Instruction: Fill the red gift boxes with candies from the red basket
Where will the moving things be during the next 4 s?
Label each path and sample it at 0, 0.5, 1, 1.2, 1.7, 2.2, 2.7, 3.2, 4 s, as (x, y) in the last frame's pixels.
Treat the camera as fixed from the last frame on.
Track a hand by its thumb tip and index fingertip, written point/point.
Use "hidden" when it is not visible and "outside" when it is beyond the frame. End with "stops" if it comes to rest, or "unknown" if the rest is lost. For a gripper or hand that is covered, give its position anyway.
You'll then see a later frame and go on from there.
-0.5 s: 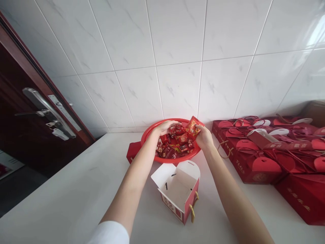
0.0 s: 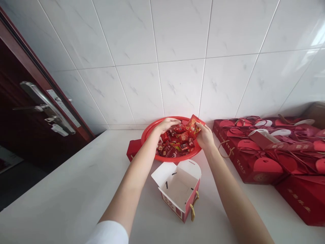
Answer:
red and gold candy packets: (194, 126) (194, 126) (194, 125) (195, 124) (194, 124) (194, 125) (194, 125) (193, 125) (188, 129)
left hand: (183, 123)/(181, 123) (189, 124)/(187, 122) (181, 132)/(179, 137) (164, 144)/(165, 142) (164, 153)/(170, 146) (173, 142)/(175, 145) (174, 133)/(179, 131) (177, 127)/(178, 123) (182, 131)/(182, 128)
right hand: (194, 122)/(197, 123) (186, 124)/(191, 123) (187, 125)/(193, 123) (186, 125)/(192, 123) (186, 126)/(192, 122) (186, 126)/(191, 123) (186, 126)/(191, 123) (185, 126)/(188, 123) (180, 130)/(183, 127)

